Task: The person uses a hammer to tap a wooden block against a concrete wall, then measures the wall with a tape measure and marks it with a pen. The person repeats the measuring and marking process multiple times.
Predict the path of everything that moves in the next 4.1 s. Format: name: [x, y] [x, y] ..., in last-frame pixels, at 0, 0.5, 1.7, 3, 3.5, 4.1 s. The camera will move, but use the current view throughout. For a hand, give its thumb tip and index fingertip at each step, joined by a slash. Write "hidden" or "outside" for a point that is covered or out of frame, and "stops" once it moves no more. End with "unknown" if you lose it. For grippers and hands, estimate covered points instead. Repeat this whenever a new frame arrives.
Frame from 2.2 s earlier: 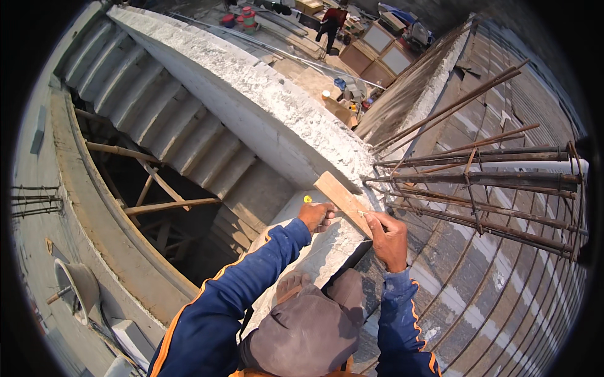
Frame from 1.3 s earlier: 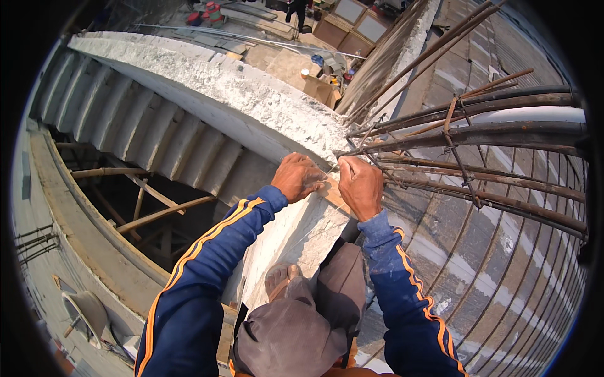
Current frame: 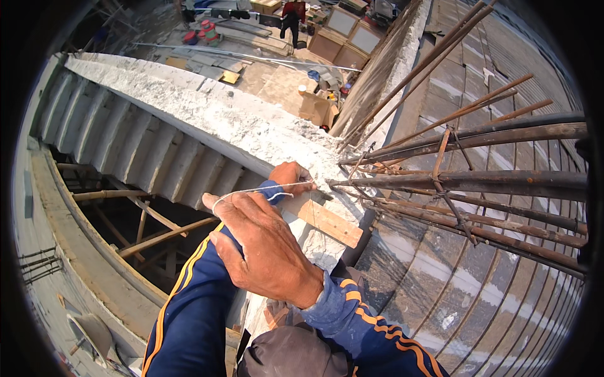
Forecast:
wooden block: [330, 223] [300, 205] stops
yellow plumb bob with white string: [269, 187] [291, 201] [271, 186] [289, 174] [275, 221] hidden
left hand: [314, 188]/[307, 184] [310, 177]/[308, 182] [263, 163]/[272, 169] [266, 172]/[281, 179] [277, 224]/[271, 225] [251, 311]/[248, 310]
right hand: [222, 233]/[217, 198] [307, 202]/[317, 192] [315, 217]/[311, 218] [312, 200]/[316, 208] [314, 196]/[316, 202] [315, 196]/[319, 203]

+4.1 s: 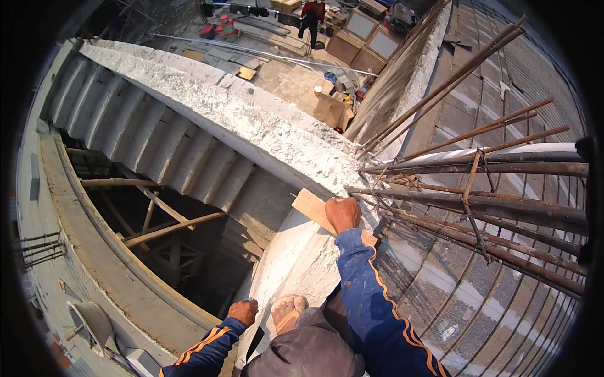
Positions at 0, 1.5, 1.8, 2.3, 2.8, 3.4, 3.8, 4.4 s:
wooden block: [314, 209] [309, 206] [312, 208] [353, 233] [350, 233] [313, 208] stops
yellow plumb bob with white string: hidden [291, 190] [297, 188] [310, 184] [290, 190] [306, 203] [304, 203] [299, 202]
left hand: [257, 310]/[253, 309] [267, 186]/[268, 185] [263, 256]/[265, 258] [309, 166]/[305, 162] [292, 188]/[290, 187] [296, 212]/[293, 215] [293, 212]/[287, 213] [286, 201]/[284, 200]
right hand: [331, 201]/[335, 208] [324, 193]/[327, 192] [326, 199]/[327, 194] [310, 210]/[319, 195] [306, 208]/[309, 191] [316, 223]/[328, 201] [321, 226]/[335, 204] [321, 226]/[335, 203]

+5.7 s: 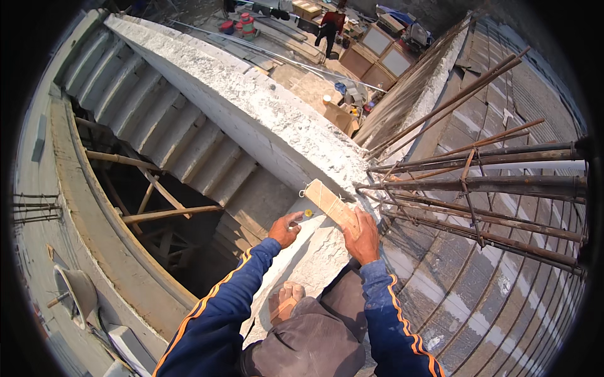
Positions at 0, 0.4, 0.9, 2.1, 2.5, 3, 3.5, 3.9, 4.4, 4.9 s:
wooden block: [330, 205] [332, 205] [331, 208] [334, 207] [335, 196] [341, 182] [351, 180] [359, 178] [351, 191] [341, 194]
red and black tape measure: hidden hidden hidden hidden hidden [76, 314] [84, 292] [89, 286] [80, 296] [71, 305]
left hand: [299, 227]/[300, 211] [314, 224]/[322, 216] [315, 214]/[317, 208] [321, 227]/[327, 222] [261, 252]/[264, 259] [177, 345]/[175, 342] [89, 293]/[83, 287] [96, 292]/[94, 282] [92, 296]/[89, 287] [74, 301]/[71, 302]
right hand: [344, 228]/[356, 208] [344, 229]/[357, 207] [345, 233]/[356, 209] [348, 231]/[359, 206] [348, 223]/[360, 198] [352, 210]/[359, 187] [302, 203]/[304, 179] [351, 202]/[354, 183] [360, 218]/[375, 199] [346, 221]/[369, 200]

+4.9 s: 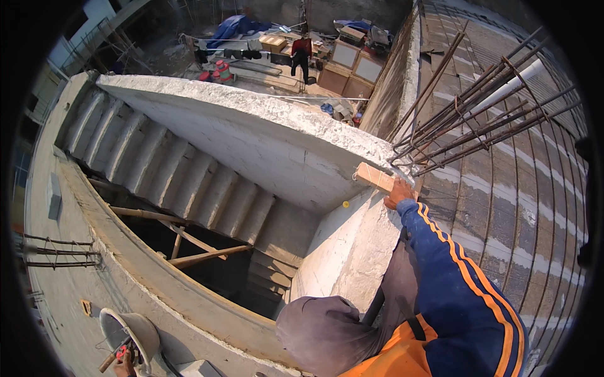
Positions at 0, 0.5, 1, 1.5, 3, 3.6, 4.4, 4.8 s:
wooden block: [376, 178] [378, 176] [388, 184] [388, 184] [380, 183] stops
red and black tape measure: [124, 353] [101, 375] [183, 350] [406, 224] [337, 210] [322, 200] [328, 194] [330, 194]
left hand: [127, 348]/[122, 352] [100, 367]/outside [180, 376]/[161, 340] [420, 242]/[390, 202] [340, 217]/[339, 218] [322, 204]/[321, 202] [325, 196]/[323, 195] [329, 198]/[323, 194]
right hand: [387, 198]/[399, 176] [392, 195]/[397, 174] [358, 212]/[349, 198] [389, 212]/[367, 223] [402, 197]/[403, 183] stops

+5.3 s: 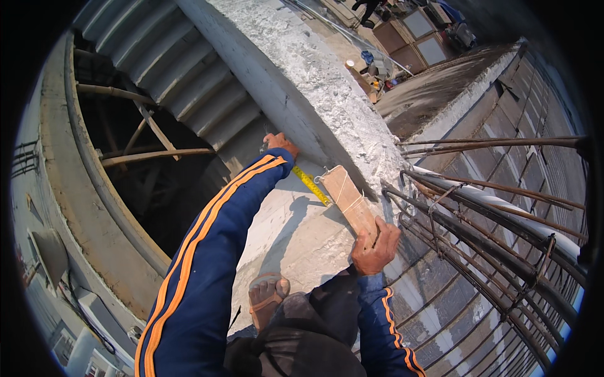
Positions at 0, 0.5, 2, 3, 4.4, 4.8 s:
wooden block: [350, 204] [345, 197] [344, 196] [342, 195] stops
right hand: [364, 232]/[379, 219] [336, 212]/[364, 193] stops

